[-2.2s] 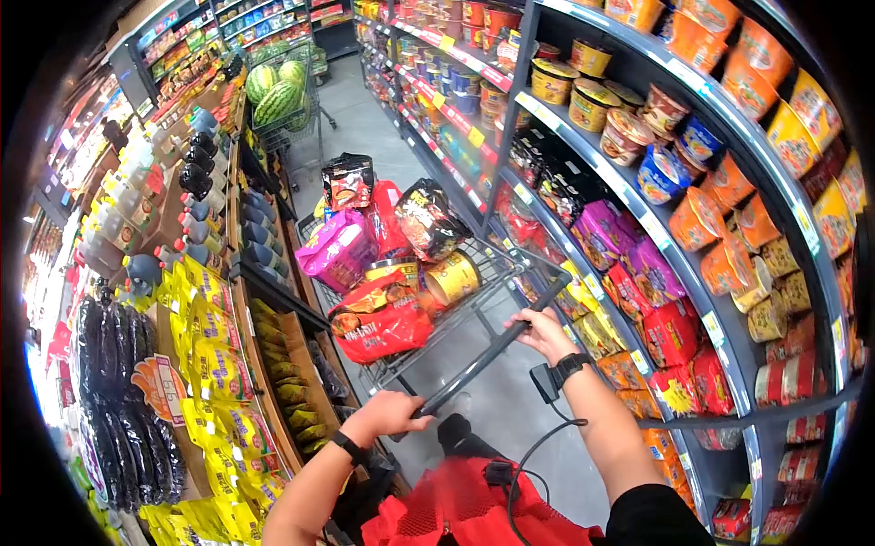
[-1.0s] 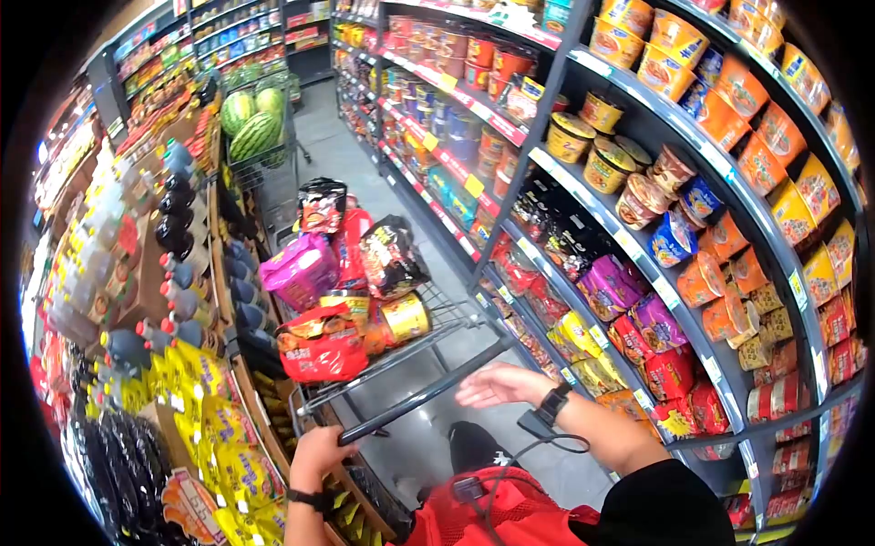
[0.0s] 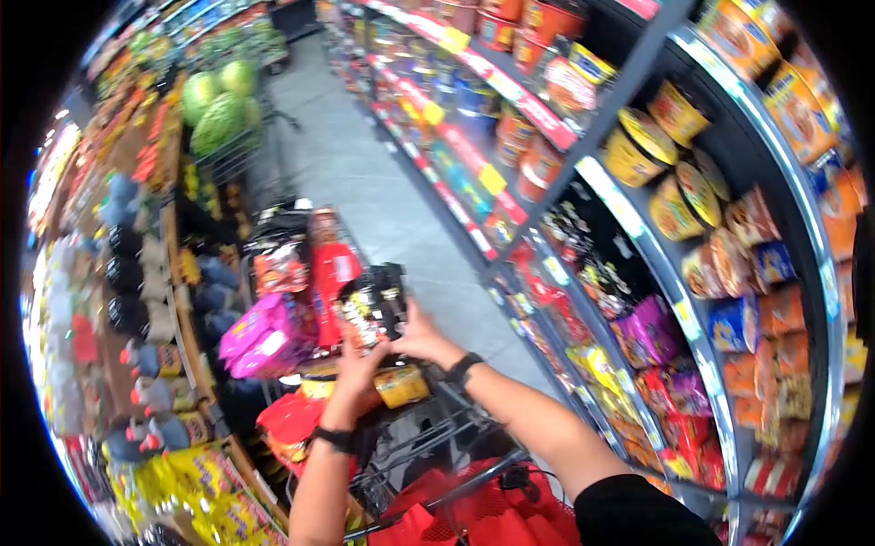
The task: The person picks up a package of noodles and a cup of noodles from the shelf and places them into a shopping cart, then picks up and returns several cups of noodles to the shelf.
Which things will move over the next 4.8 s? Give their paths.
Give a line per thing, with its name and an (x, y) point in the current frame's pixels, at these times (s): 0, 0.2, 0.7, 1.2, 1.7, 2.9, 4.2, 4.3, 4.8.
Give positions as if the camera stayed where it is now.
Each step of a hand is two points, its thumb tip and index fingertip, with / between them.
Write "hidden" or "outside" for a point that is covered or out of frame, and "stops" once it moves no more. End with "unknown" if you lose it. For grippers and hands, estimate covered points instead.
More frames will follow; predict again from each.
black noodle multipack: (372, 306) (366, 306) (476, 306) (588, 288) (602, 273) (605, 265) (626, 275) stops
black noodle multipack: (279, 253) (279, 253) (279, 253) (279, 253) (279, 253) (285, 232) (575, 340) (571, 366) (623, 337)
left hand: (387, 342)/(372, 331) (370, 341)/(350, 337) (504, 307)/(465, 263) (612, 284)/(587, 261) (618, 258)/(598, 231) (318, 247)/(266, 214) (601, 406)/(614, 347) (590, 374)/(602, 304) (628, 347)/(621, 300)
right hand: (383, 344)/(405, 297) (388, 340)/(412, 292) (555, 302)/(536, 283) (620, 298)/(642, 288) (619, 280)/(630, 268) (593, 283)/(622, 263) (604, 374)/(601, 348) (608, 386)/(602, 365) (641, 375)/(661, 344)

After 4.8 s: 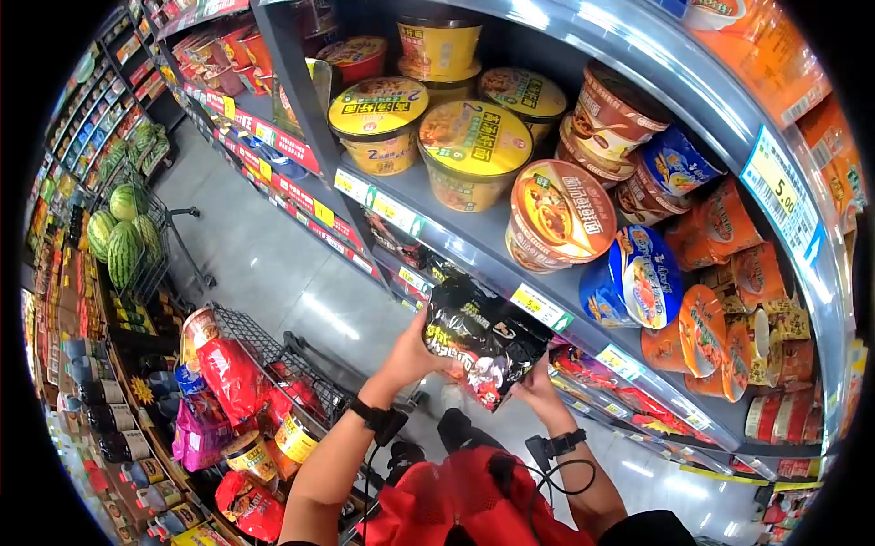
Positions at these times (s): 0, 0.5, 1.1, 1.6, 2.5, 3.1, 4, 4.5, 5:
black noodle multipack: (485, 339) (469, 288) (446, 276) (438, 287) (438, 287) hidden hidden hidden hidden
brown noodle cup: (200, 326) (200, 326) (200, 326) (200, 326) (187, 323) (310, 394) (590, 169) (584, 178) (584, 178)
left hand: (462, 367)/(445, 308) (470, 289)/(452, 233) (453, 317)/(442, 314) (199, 376)/(194, 374) (181, 330)/(180, 330) (295, 479)/(261, 384) (591, 243)/(564, 154) (387, 379)/(359, 326) (202, 411)/(190, 405)
right hand: (507, 386)/(537, 334) (496, 332)/(504, 305) (489, 296)/(502, 279) (403, 371)/(402, 366) (208, 355)/(212, 337) (317, 446)/(336, 334) (596, 233)/(677, 178) (474, 382)/(468, 369) (200, 388)/(197, 366)

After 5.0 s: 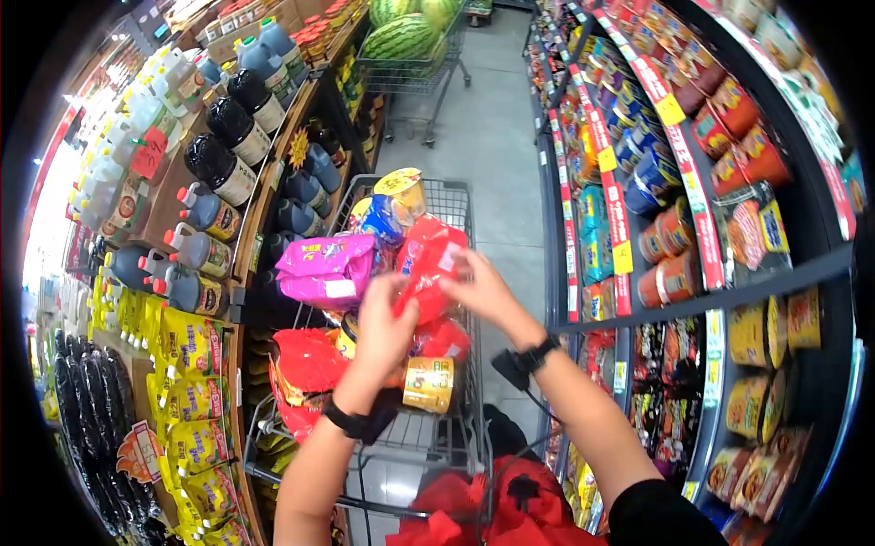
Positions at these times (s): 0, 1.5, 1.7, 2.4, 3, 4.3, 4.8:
blue noodle cup: (377, 218) outside outside outside stops
small yellow noodle cup: (401, 192) (401, 192) (401, 192) (401, 192) (401, 192) (391, 177) (381, 193)
red noodle multipack with white label: (429, 269) (426, 275) (426, 275) (426, 275) (426, 275) (413, 264) (407, 277)
left hand: (414, 301)/(403, 278) outside/(740, 526) unknown
right hand: (441, 282)/(452, 255) outside unknown

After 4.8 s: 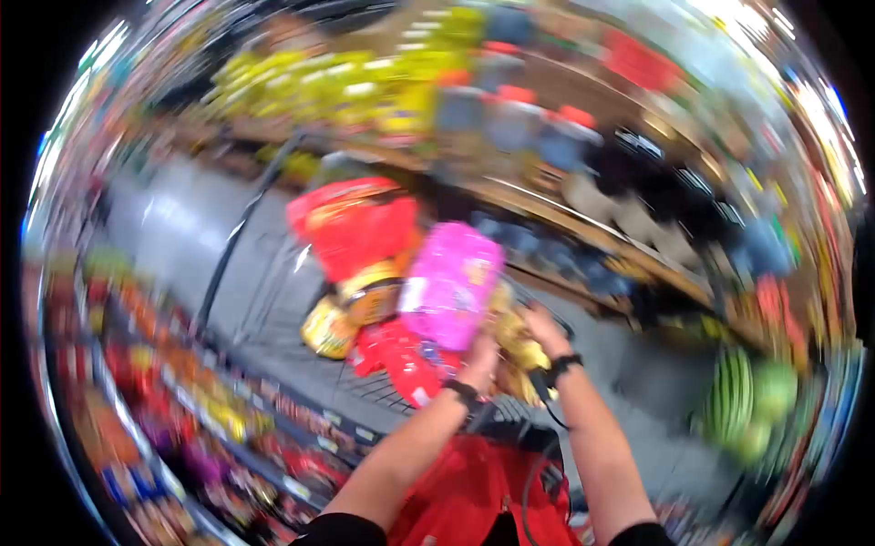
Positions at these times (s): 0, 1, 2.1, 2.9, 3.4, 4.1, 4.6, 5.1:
yellow noodle bowl with black rim: (372, 292) (372, 292) (372, 292) (367, 290) (360, 317) outside outside outside
small yellow noodle cup: (511, 328) (529, 295) (530, 322) (508, 332) stops
left hand: (490, 320)/(499, 321) (552, 320)/(507, 305) (530, 395)/(504, 379) (362, 328)/(339, 322) (342, 355)/(324, 344) outside outside outside
right hand: (511, 306)/(514, 308) (549, 299)/(535, 286) (545, 313)/(533, 301) (381, 307)/(379, 282) (363, 334)/(350, 305) outside/(160, 540) unknown

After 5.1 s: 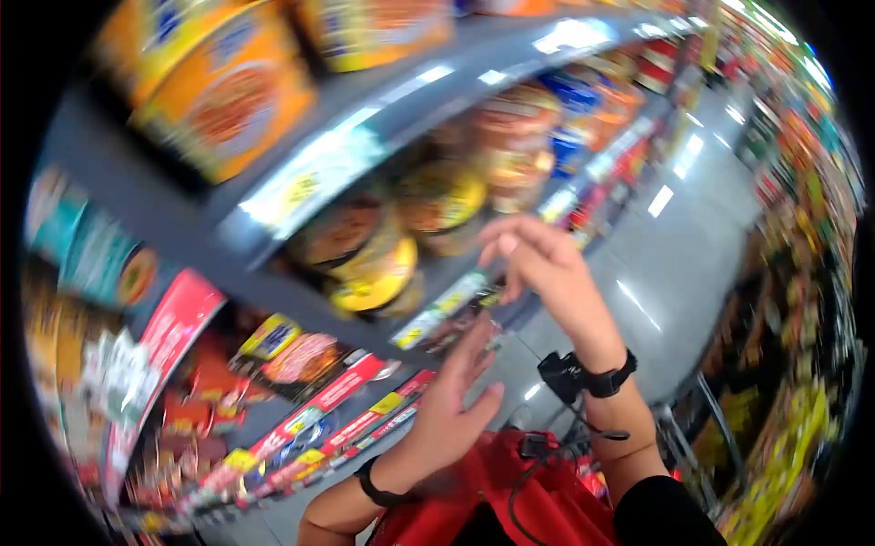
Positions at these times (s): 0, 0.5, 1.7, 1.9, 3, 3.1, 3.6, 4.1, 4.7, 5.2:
yellow noodle bowl with black rim: (621, 470) (621, 470) (636, 477) (655, 458) (442, 166) (438, 166) (426, 161) (427, 160) (432, 171) (432, 171)
left hand: (495, 388)/(478, 322) (579, 440)/(587, 437) (620, 460)/(621, 454) (614, 439)/(628, 412) (461, 214)/(433, 212) (461, 218)/(417, 208) (454, 282)/(440, 225) (409, 261)/(390, 212) (656, 495)/(672, 493) (577, 537)/(597, 522)
right hand: (499, 238)/(483, 238) (621, 437)/(623, 429) (621, 481)/(657, 489) (660, 484)/(676, 471) (467, 164)/(475, 150) (467, 161)/(473, 154) (452, 152)/(465, 177) (448, 142)/(456, 184) (624, 416)/(630, 404) outside

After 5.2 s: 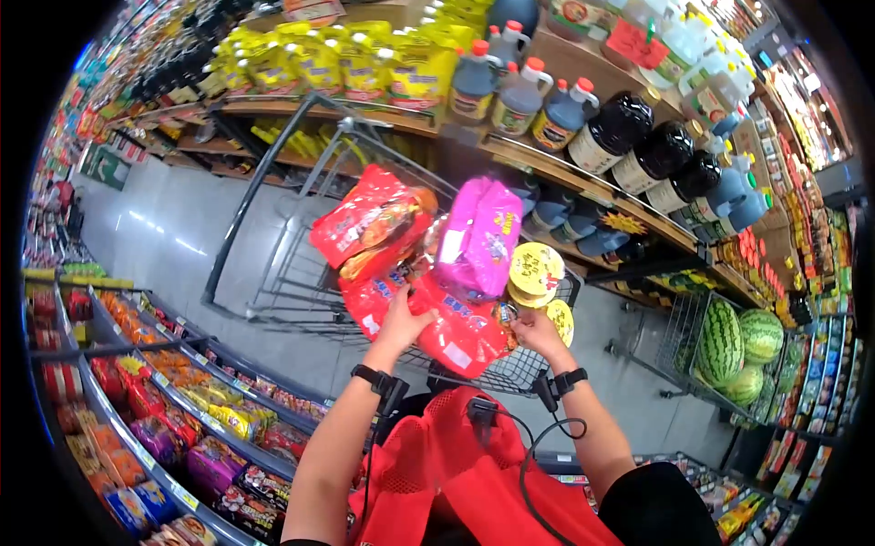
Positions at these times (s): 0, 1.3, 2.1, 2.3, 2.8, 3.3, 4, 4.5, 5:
metal shopping cart: (403, 266) (403, 266) (403, 266) (403, 266) (403, 266) (403, 266) (419, 257) (368, 255) (283, 243)
small yellow noodle cup: (550, 324) (247, 415) hidden hidden hidden hidden hidden hidden hidden
red noodle multipack with white label: (459, 328) (427, 327) stops
left hand: (435, 309)/(411, 287) (316, 438)/(265, 352) (92, 385)/(70, 401) unknown
right hand: (514, 326)/(515, 323) (289, 463)/(255, 314) (90, 399)/(75, 349) (64, 402)/(51, 363) unknown

